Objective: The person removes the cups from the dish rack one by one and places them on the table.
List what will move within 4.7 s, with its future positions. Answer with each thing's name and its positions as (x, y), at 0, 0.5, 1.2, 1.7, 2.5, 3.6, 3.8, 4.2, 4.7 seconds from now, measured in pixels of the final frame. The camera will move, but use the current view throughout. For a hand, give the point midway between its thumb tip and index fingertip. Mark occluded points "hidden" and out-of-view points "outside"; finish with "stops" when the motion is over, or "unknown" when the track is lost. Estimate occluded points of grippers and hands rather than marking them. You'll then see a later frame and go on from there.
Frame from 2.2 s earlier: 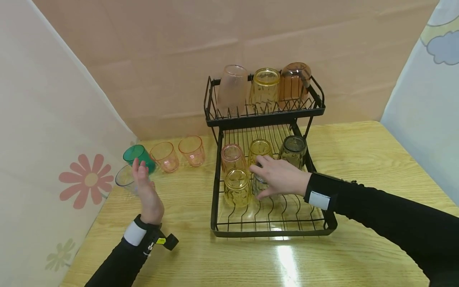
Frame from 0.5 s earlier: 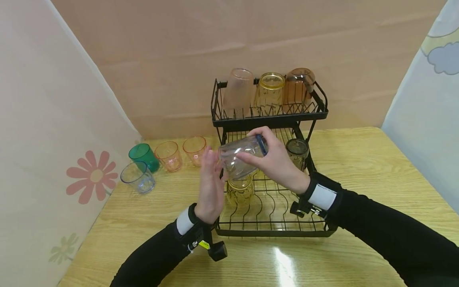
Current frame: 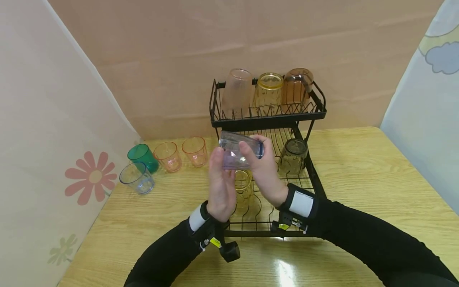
clear blue cup: (240, 151) (233, 154) (212, 167) (188, 169) (170, 172) stops
left hand: (224, 147) (221, 147) (196, 161) (176, 165) (163, 169) (158, 167) (150, 160) (147, 144) (176, 136)
right hand: (250, 141) (240, 150) (253, 187) (269, 180) (239, 174) (220, 181) (219, 185) unknown

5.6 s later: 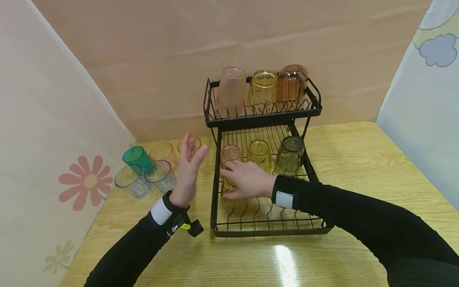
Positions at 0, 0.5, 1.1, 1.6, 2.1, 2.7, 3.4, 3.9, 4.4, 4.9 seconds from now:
yellow cup: (233, 189) (228, 167) (212, 153) (191, 155) (189, 159) (188, 163) (191, 168) (192, 169) stops
left hand: (198, 138) (186, 139) (177, 152) (172, 155) (174, 155) (177, 158) (191, 164) (193, 165) (190, 166) (188, 160)
right hand: (225, 189) (229, 155) (219, 138) (198, 143) (194, 154) (212, 190) (244, 185) (262, 165) (266, 162) (274, 154)

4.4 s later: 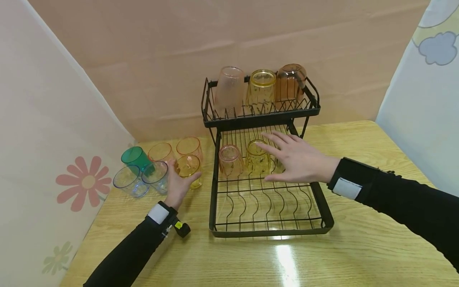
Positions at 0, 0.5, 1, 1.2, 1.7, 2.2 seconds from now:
left hand: (189, 166) (186, 161) (200, 162) (211, 164) (237, 172) (251, 178)
right hand: (265, 162) (273, 154) (277, 145) (278, 145) (278, 148) (282, 154)

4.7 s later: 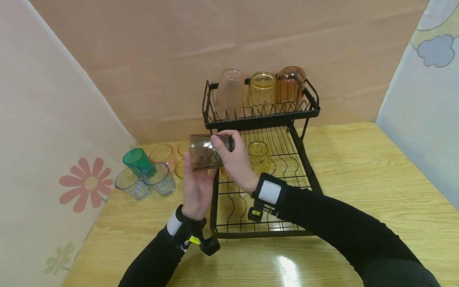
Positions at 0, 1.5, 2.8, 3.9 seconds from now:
dark smoky cup: (209, 151) (156, 198) (125, 208) (128, 205)
left hand: (194, 149) (146, 191) (121, 203) (127, 188)
right hand: (218, 136) (232, 203) (246, 165) (250, 145)

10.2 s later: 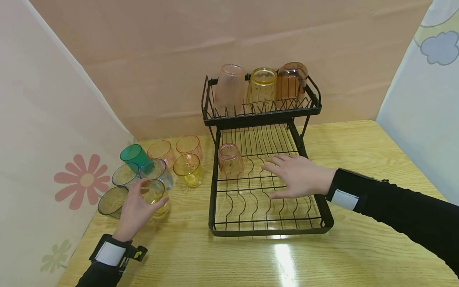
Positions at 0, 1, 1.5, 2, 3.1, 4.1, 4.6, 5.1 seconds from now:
left hand: (158, 191) (152, 187) (155, 176) (175, 164) (195, 156) (203, 148) (215, 145) (217, 145)
right hand: (269, 183) (269, 158) (255, 152) (240, 154) (217, 152) (224, 141) (230, 136) (244, 134)

